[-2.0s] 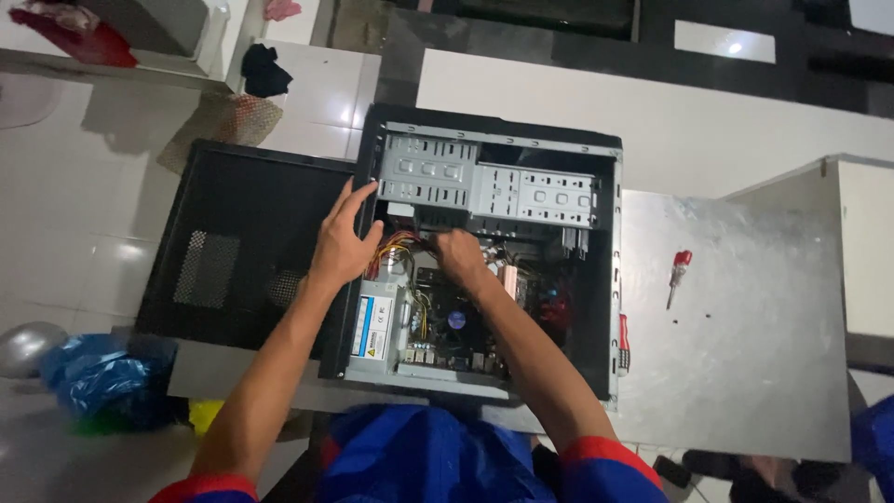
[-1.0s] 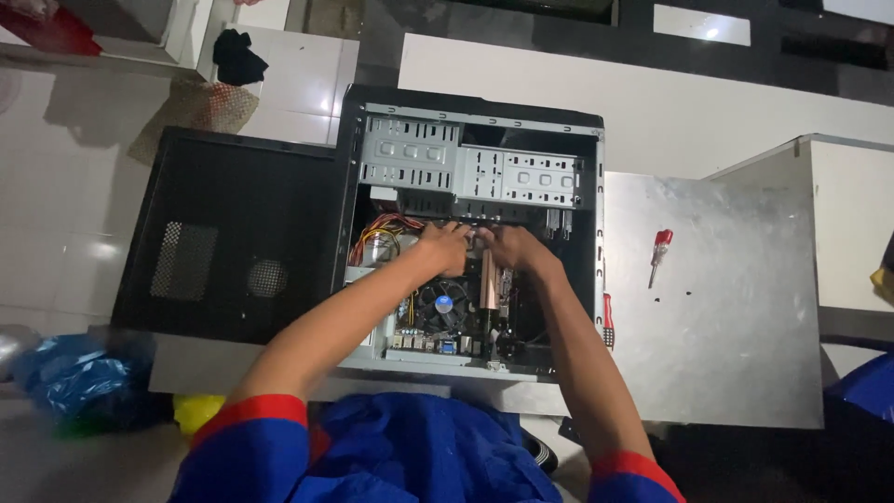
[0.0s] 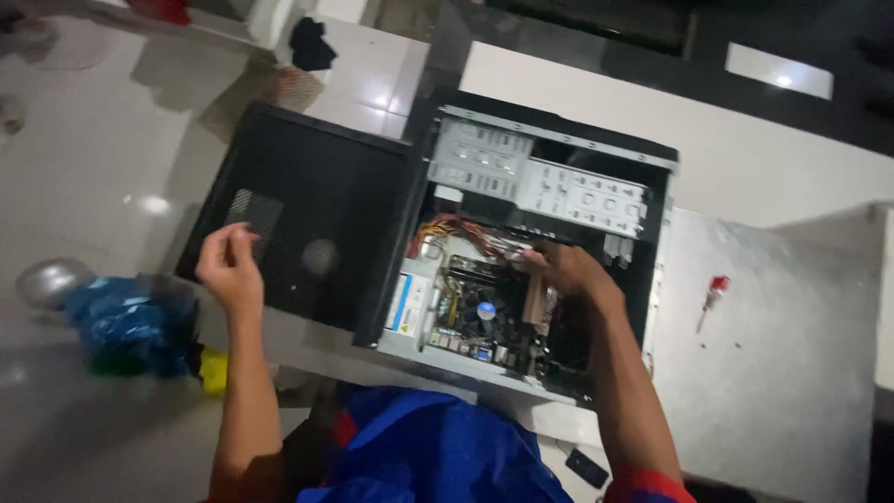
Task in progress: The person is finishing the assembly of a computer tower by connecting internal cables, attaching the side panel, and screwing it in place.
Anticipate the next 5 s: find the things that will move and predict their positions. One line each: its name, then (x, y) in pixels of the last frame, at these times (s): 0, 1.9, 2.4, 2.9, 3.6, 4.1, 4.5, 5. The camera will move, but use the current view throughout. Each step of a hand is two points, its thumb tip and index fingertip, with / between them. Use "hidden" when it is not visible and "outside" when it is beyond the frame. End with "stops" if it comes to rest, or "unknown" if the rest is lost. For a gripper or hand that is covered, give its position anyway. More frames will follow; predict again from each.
black vented side panel: (300, 217) (189, 170) (364, 101) (511, 164) (531, 252) (521, 255) stops
bundle of multicolored power cables: (450, 228) (470, 246) (470, 246) hidden hidden hidden hidden hidden
left hand: (243, 234)/(245, 235) (54, 258)/(30, 241) (422, 184)/(379, 150) (360, 118)/(328, 93) (423, 221)/(413, 210) (409, 213)/(396, 187) (409, 210)/(392, 196) (404, 212)/(392, 195)
right hand: (524, 254)/(529, 246) (397, 315)/(406, 238) (379, 201)/(344, 186) (624, 254)/(657, 216) (654, 284)/(675, 282) (648, 284)/(662, 281) (657, 287)/(663, 282) (654, 283)/(665, 271)

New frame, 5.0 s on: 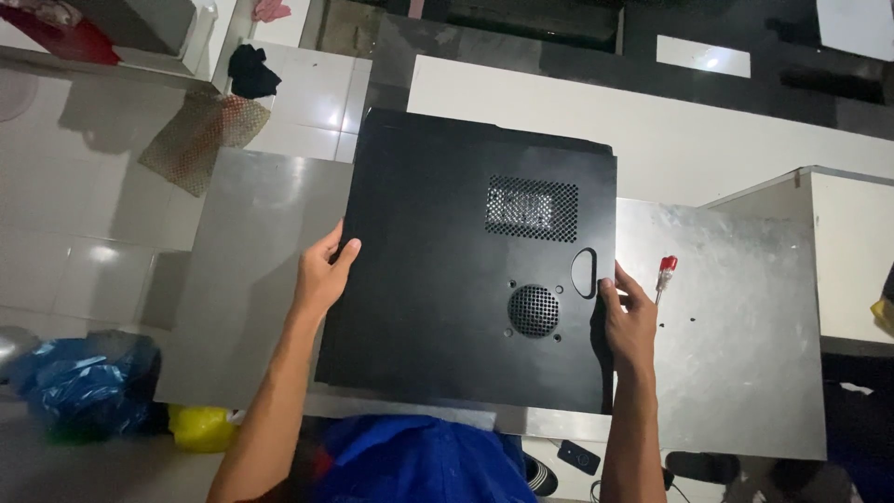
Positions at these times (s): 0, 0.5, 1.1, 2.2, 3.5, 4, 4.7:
black vented side panel: (475, 263) (473, 264) (473, 265) (482, 270) (568, 210) (504, 220) (471, 253)
left hand: (353, 241)/(340, 225) (353, 243)/(337, 226) (355, 242)/(338, 224) (359, 243)/(339, 229) (273, 276)/(298, 254) (348, 259)/(332, 259) (347, 241)/(348, 241)
right hand: (603, 279)/(613, 265) (603, 284)/(608, 276) (610, 288)/(611, 286) (610, 289)/(613, 283) (688, 323)/(691, 287) (597, 353)/(585, 330) (603, 283)/(604, 285)

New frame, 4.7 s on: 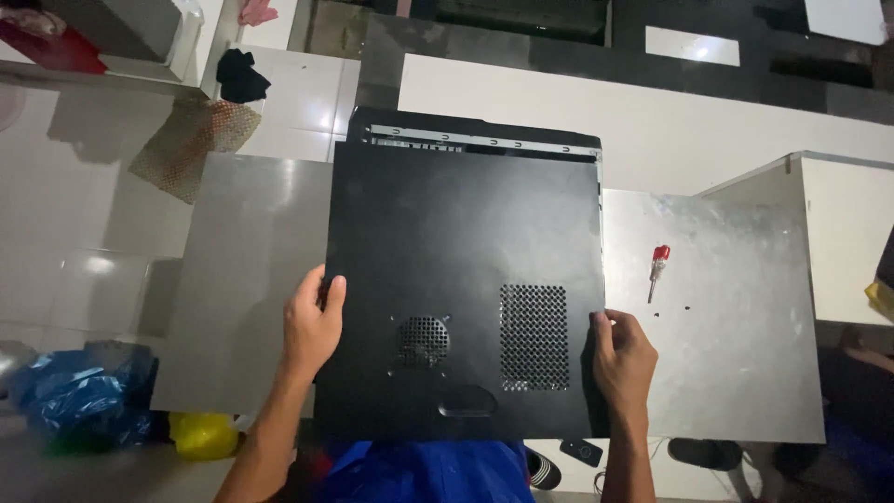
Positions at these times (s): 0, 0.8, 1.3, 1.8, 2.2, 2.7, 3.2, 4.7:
black vented side panel: (465, 289) (476, 277) stops
left hand: (339, 281)/(341, 278) (363, 259)/(348, 238) (361, 256)/(350, 235) (359, 253)/(349, 238) (360, 250)/(350, 235) (361, 251)/(348, 230) (361, 181)/(346, 183) (366, 190)/(349, 182)
right hand: (601, 318)/(601, 318) (603, 306)/(610, 312) (605, 305)/(612, 310) (614, 297)/(613, 303) (615, 297)/(615, 295) (613, 295)/(616, 293) (612, 227)/(594, 249) (603, 229)/(592, 234)

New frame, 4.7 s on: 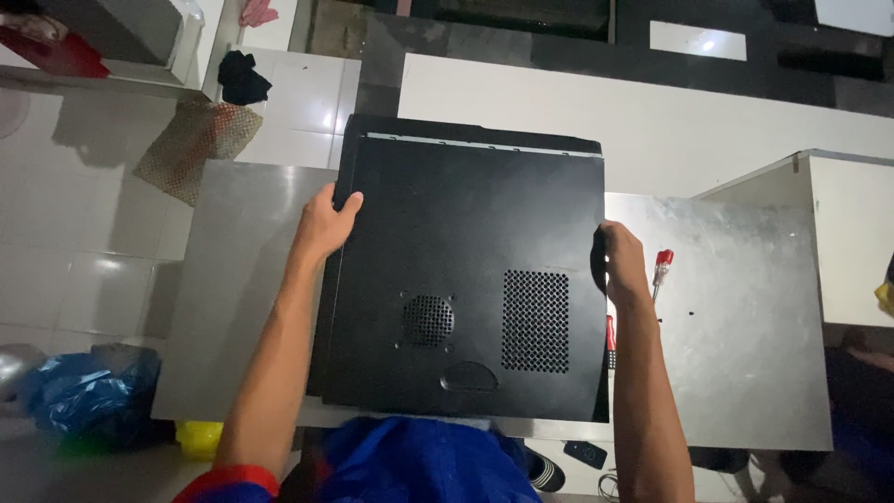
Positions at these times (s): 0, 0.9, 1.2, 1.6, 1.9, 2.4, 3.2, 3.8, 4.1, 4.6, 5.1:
black vented side panel: (469, 274) (469, 284) (465, 287) (466, 291) stops
black computer tower case: (464, 264) (467, 270) (463, 269) (466, 272) (464, 275) (462, 277) stops
left hand: (357, 195)/(341, 185) (355, 162)/(341, 156) (356, 162)/(344, 156) (361, 166)/(343, 116) (362, 147)/(356, 121) (360, 136)/(355, 130) (391, 145)/(367, 130) (396, 154)/(375, 126) (394, 158)/(373, 133) (394, 150)/(371, 137) (390, 143)/(373, 139)
right hand: (601, 229)/(589, 234) (599, 190)/(592, 172) (601, 191)/(593, 183) (597, 176)/(603, 155) (604, 181)/(604, 154) (601, 176)/(598, 156) (597, 165)/(587, 157) (588, 163)/(585, 155) (583, 164)/(578, 163) stops

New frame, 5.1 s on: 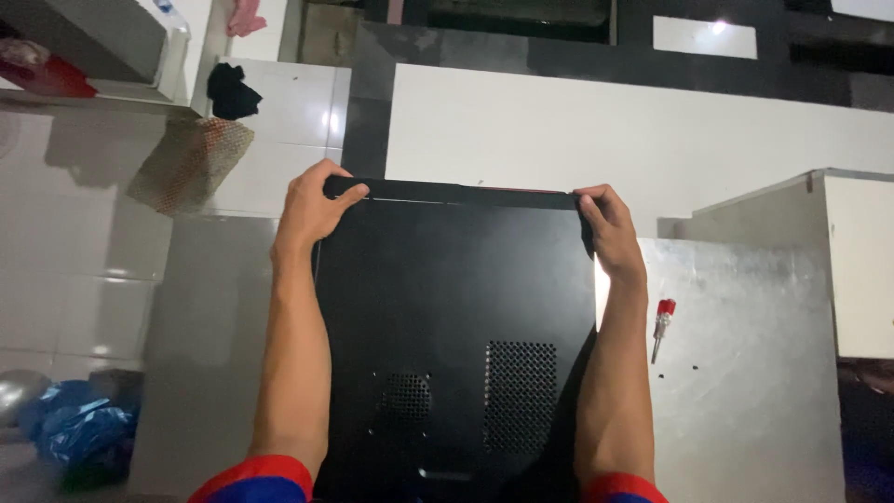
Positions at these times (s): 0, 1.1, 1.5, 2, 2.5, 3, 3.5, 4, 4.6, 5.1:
black vented side panel: (451, 341) (452, 314) (449, 320) (445, 316) (442, 322) (444, 321) (444, 321) (448, 320) (444, 329) (443, 365)
black computer tower case: (448, 334) (448, 310) (444, 319) (442, 317) (439, 323) (439, 323) (439, 323) (443, 319) (440, 328) (438, 358)
long screwdriver with red and black grip: hidden (602, 395) (602, 395) (602, 395) (610, 376) (672, 363) (644, 417) (622, 381) (622, 383) (648, 487)
left hand: (365, 185)/(348, 180) (351, 184)/(321, 155) (315, 358)/(294, 313) (326, 367)/(308, 317) (490, 480)/(527, 442) (488, 483)/(524, 446) (330, 366)/(296, 318) (316, 368)/(293, 321) (330, 373)/(291, 324) (434, 408)/(443, 393)
right hand: (579, 198)/(574, 197) (577, 199)/(584, 192) (589, 369)/(592, 341) (618, 362)/(607, 355) (608, 361)/(614, 355) (656, 348)/(667, 349) (613, 383)/(612, 387) (597, 350)/(600, 352) (592, 335)/(594, 333) (595, 403)/(606, 395)

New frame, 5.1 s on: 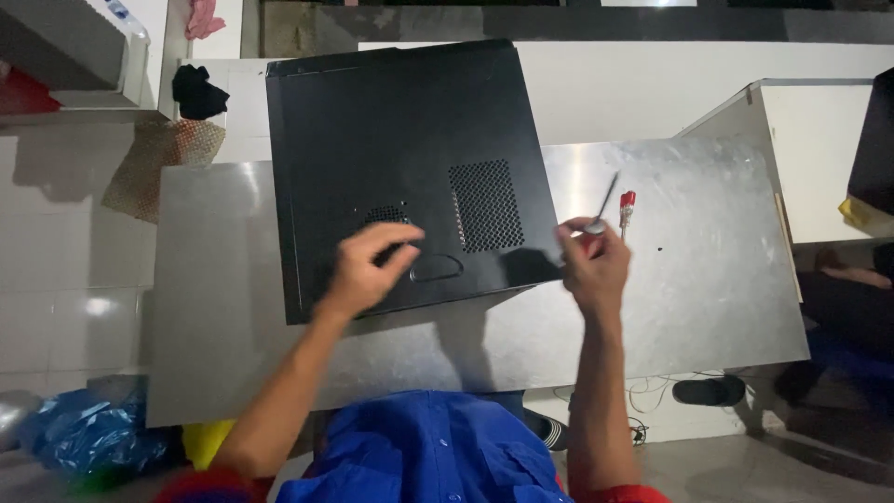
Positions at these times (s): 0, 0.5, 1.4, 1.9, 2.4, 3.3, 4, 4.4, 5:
long screwdriver with red and black grip: (594, 235) (515, 256) (510, 280) (497, 311) (528, 366) (548, 350) (553, 347) stops
small black screw: hidden (481, 251) (472, 247) (482, 262) (523, 314) (535, 287) (541, 285) stops
left hand: (415, 248)/(421, 233) (481, 249)/(483, 245) (470, 242)/(475, 239) (487, 254)/(493, 257) (522, 313)/(530, 314) (523, 284)/(537, 291) (516, 278)/(524, 280) stops
right hand: (557, 232)/(567, 225) (482, 250)/(490, 247) (506, 299)/(500, 268) (487, 314)/(492, 298) (519, 365)/(524, 355) (534, 350)/(549, 337) (536, 345)/(554, 334) (554, 343)/(555, 329) (553, 338)/(546, 334)

